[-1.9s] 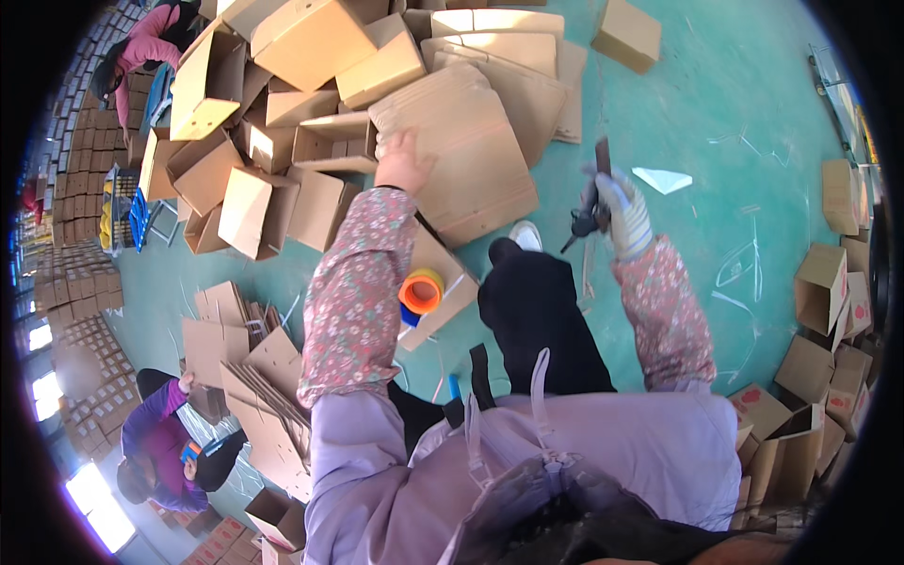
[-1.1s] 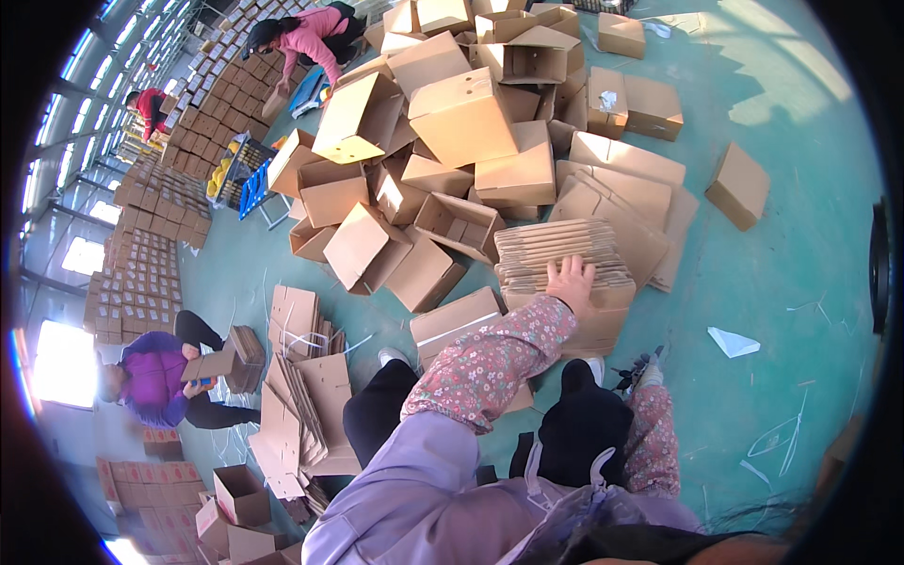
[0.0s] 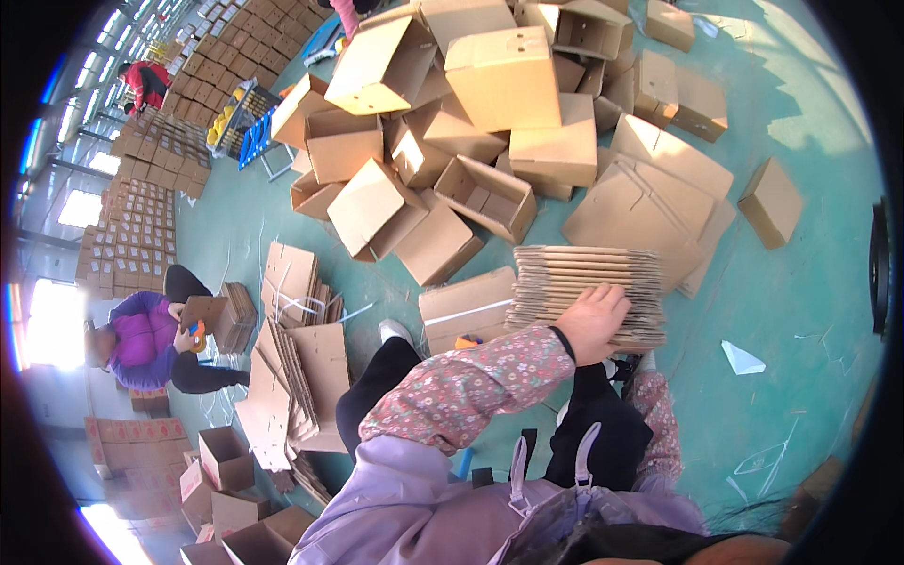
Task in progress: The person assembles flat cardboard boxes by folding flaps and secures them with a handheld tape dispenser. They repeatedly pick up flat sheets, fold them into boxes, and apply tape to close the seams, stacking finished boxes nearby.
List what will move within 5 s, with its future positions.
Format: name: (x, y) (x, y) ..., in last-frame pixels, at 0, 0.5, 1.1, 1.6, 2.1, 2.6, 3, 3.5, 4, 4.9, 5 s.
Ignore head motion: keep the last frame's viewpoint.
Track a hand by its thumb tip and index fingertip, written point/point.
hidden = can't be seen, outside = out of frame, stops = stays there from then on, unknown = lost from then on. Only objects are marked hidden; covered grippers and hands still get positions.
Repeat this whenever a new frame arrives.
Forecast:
bundle of flat cardboard boxes with pink straps: (588, 294) (533, 238) (424, 277) (421, 283) (414, 279) (409, 273) (410, 271) (417, 265) (414, 279) stops
folding knife with a bunch of keys: (626, 367) (651, 280) (522, 247) (526, 257) (456, 269) (406, 277) (402, 308) (455, 265) (468, 303) (154, 164) (294, 165)
left hand: (618, 343)/(627, 309) (466, 300)/(447, 253) (395, 341)/(372, 317) (357, 284)/(337, 262) (402, 280)/(402, 258) (391, 271)/(394, 266) (389, 271)/(394, 259) (418, 277)/(395, 251) (437, 297)/(404, 261) (430, 303)/(393, 264) (432, 304)/(393, 264)
right hand: (650, 334)/(638, 339) (653, 245)/(650, 252) (499, 230)/(511, 229) (502, 236)/(510, 233) (442, 286)/(455, 275) (398, 287)/(411, 272) (396, 304)/(402, 309) (452, 263)/(453, 266) (456, 278)/(456, 277) (140, 196)/(168, 148) (302, 194)/(317, 157)

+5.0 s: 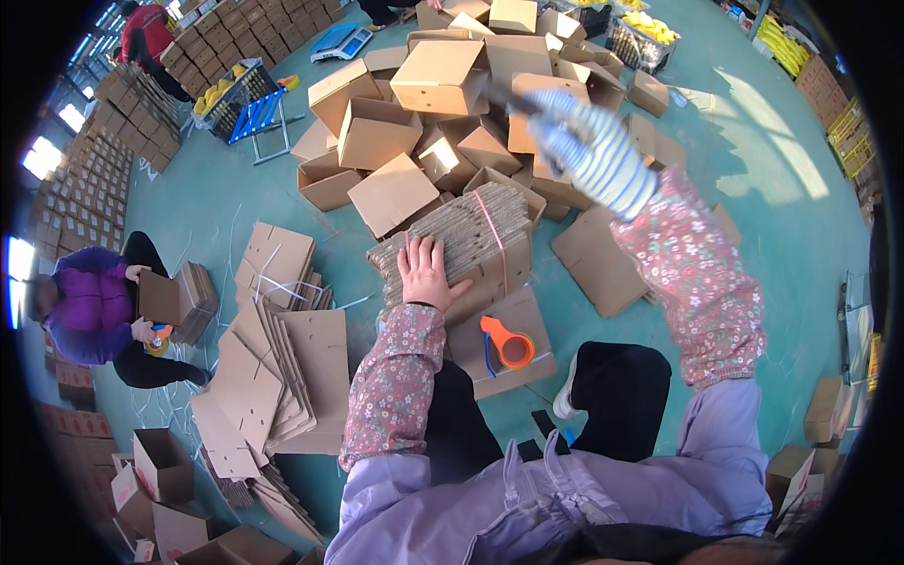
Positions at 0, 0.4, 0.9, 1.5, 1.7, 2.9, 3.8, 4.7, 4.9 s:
bundle of flat cardboard boxes with pink straps: (455, 251) (460, 255) (472, 260) (461, 265) (469, 267) (352, 388) (352, 365) stops
folding knife with a bunch of keys: (514, 105) (522, 190) (521, 210) hidden hidden (328, 406) hidden hidden hidden
left hand: (466, 282)/(437, 241) (464, 279)/(446, 252) (429, 285)/(406, 274) (417, 288)/(411, 289) (432, 287)/(424, 294) (342, 421)/(342, 424) (349, 422)/(347, 425) (355, 425)/(351, 423) (357, 427)/(354, 426)
right hand: (533, 124)/(521, 109) (524, 201)/(522, 188) (523, 218)/(522, 207) (521, 223)/(522, 214) (526, 223)/(527, 214) (338, 411)/(329, 399) (349, 409)/(351, 402) (367, 410)/(370, 404) (372, 409)/(375, 403)

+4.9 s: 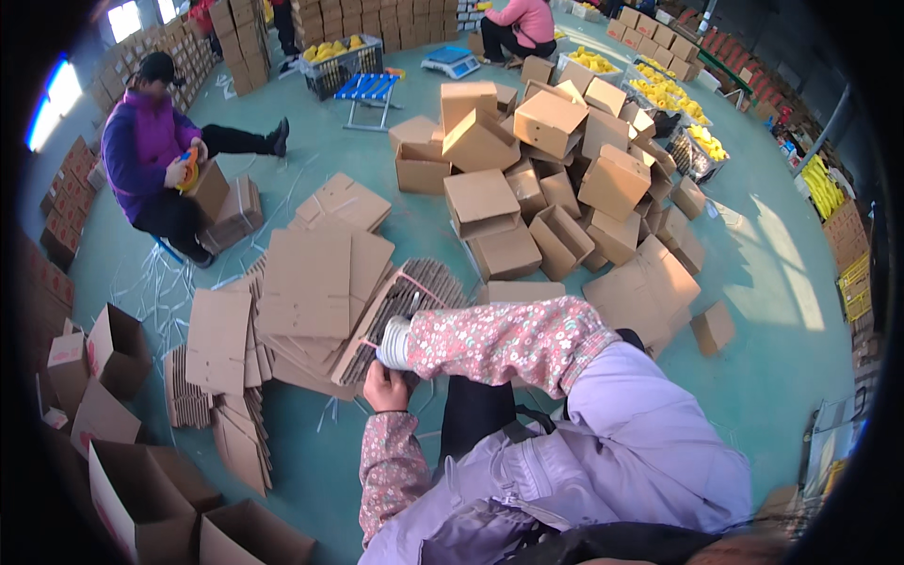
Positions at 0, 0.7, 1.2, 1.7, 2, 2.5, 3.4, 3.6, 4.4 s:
bundle of flat cardboard boxes with pink straps: (395, 322) (391, 322) (391, 331) (394, 331) (393, 332) (399, 330) (397, 324) (397, 324) (424, 331)
folding knife with a bunch of keys: hidden (436, 282) (425, 283) (425, 288) (428, 291) (440, 290) (486, 256) (479, 265) (478, 306)
left hand: (393, 366)/(390, 364) (423, 324)/(415, 318) (431, 294)/(434, 299) (428, 298)/(436, 304) (431, 298)/(439, 304) (433, 304)/(440, 312) (384, 409)/(327, 392) (358, 396)/(325, 392) (388, 326)/(385, 315)
right hand: (407, 359)/(410, 355) (453, 282)/(448, 276) (437, 284)/(435, 279) (441, 286)/(437, 281) (437, 290)/(437, 284) (457, 287)/(455, 281) (475, 248)/(475, 253) (470, 257)/(470, 261) (460, 279)/(454, 285)

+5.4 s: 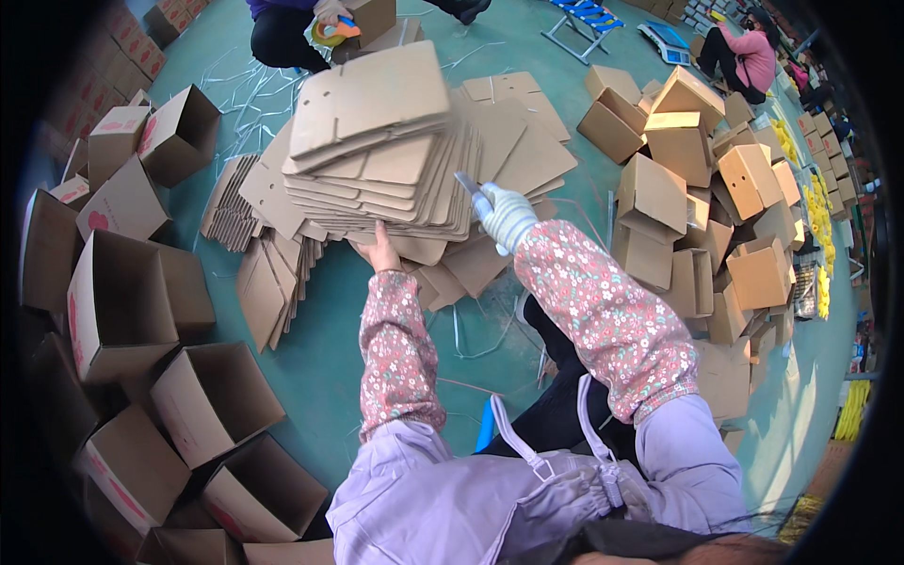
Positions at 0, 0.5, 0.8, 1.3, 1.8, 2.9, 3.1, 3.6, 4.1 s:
bundle of flat cardboard boxes with pink straps: (381, 153) (364, 149) (402, 127) stops
loose stack of flat cardboard boxes: (720, 376) (720, 376) (720, 376) (720, 376) (720, 376) (724, 380) (726, 377) (730, 391) (775, 378)
folding knife with a bunch of keys: (472, 192) (642, 275) (705, 374) (698, 445) (669, 435) (672, 420) hidden hidden hidden
left hand: (371, 228)/(362, 234) (377, 247)/(365, 238) (543, 226)/(541, 205) (632, 306)/(629, 301) (648, 359)/(645, 357) (682, 350)/(684, 335) (707, 341)/(707, 332) (703, 379)/(712, 368) (745, 376)/(762, 354)
right hand: (473, 198)/(481, 208) (652, 267)/(639, 276) (714, 367)/(704, 369) (710, 437)/(706, 436) (676, 431)/(670, 432) (685, 419)/(675, 412) (683, 405)/(673, 398) (680, 415)/(670, 410) (714, 423)/(703, 419)

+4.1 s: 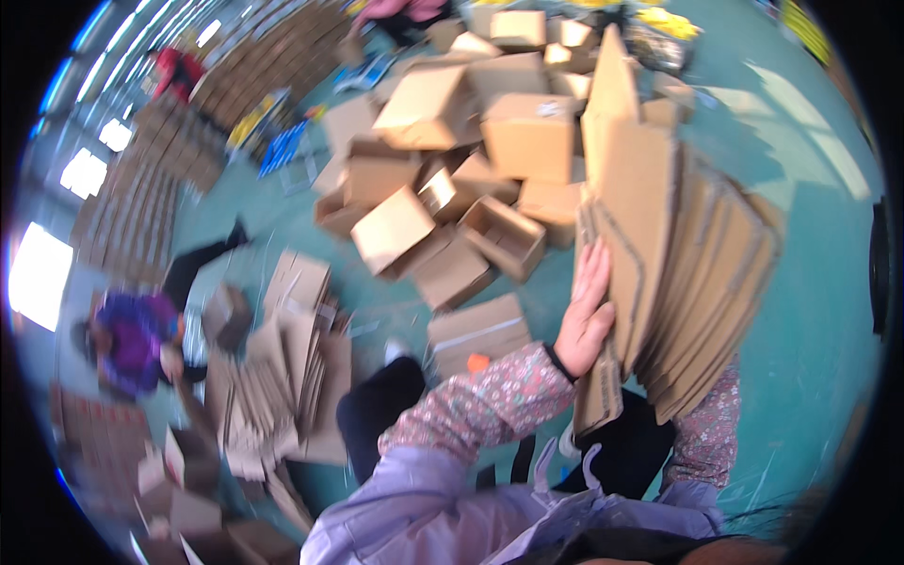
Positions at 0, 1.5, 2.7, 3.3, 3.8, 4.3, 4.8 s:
loose stack of flat cardboard boxes: (664, 254) (197, 441) (191, 450) (201, 459) (186, 438) (191, 418) (195, 421)
folding knife with a bunch of keys: hidden (298, 419) (206, 419) (216, 409) (250, 379) (252, 390) (234, 357)
left hand: (612, 310)/(608, 251) (212, 426)/(203, 411) (196, 418)/(183, 411) (249, 510)/(255, 499) (187, 471)/(191, 459) (208, 439)/(207, 449) (216, 463)/(218, 466)
right hand: (711, 320)/(693, 331) (277, 400)/(283, 406) (206, 424)/(210, 414) (213, 411)/(221, 403) (236, 371)/(243, 373) (239, 381)/(245, 387) (231, 357)/(243, 355)

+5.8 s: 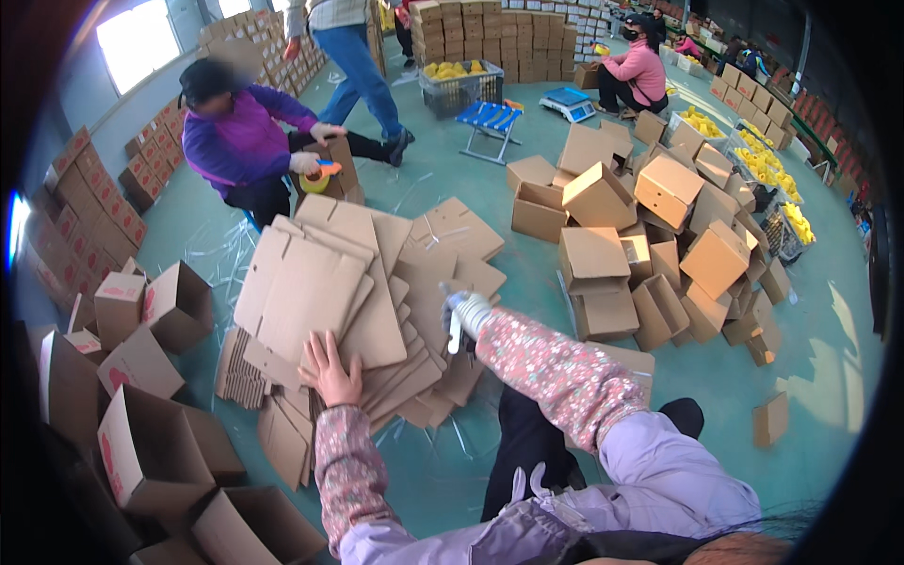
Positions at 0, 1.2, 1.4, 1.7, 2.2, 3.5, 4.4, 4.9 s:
folding knife with a bunch of keys: (452, 311) (600, 405) (606, 413) (613, 418) (589, 419) (507, 556) (533, 534) hidden
left hand: (342, 357)/(318, 336) (595, 399)/(597, 393) (602, 408)/(604, 400) (610, 413)/(615, 399) (573, 391)/(584, 384) outside/(523, 562) (539, 553)/(547, 527) (521, 550)/(542, 522)
right hand: (446, 294)/(444, 304) (601, 400)/(588, 396) (607, 405)/(591, 401) (614, 409)/(602, 417) (590, 413)/(578, 413) (620, 437)/(613, 437) (570, 513)/(558, 506) (575, 509)/(561, 504)

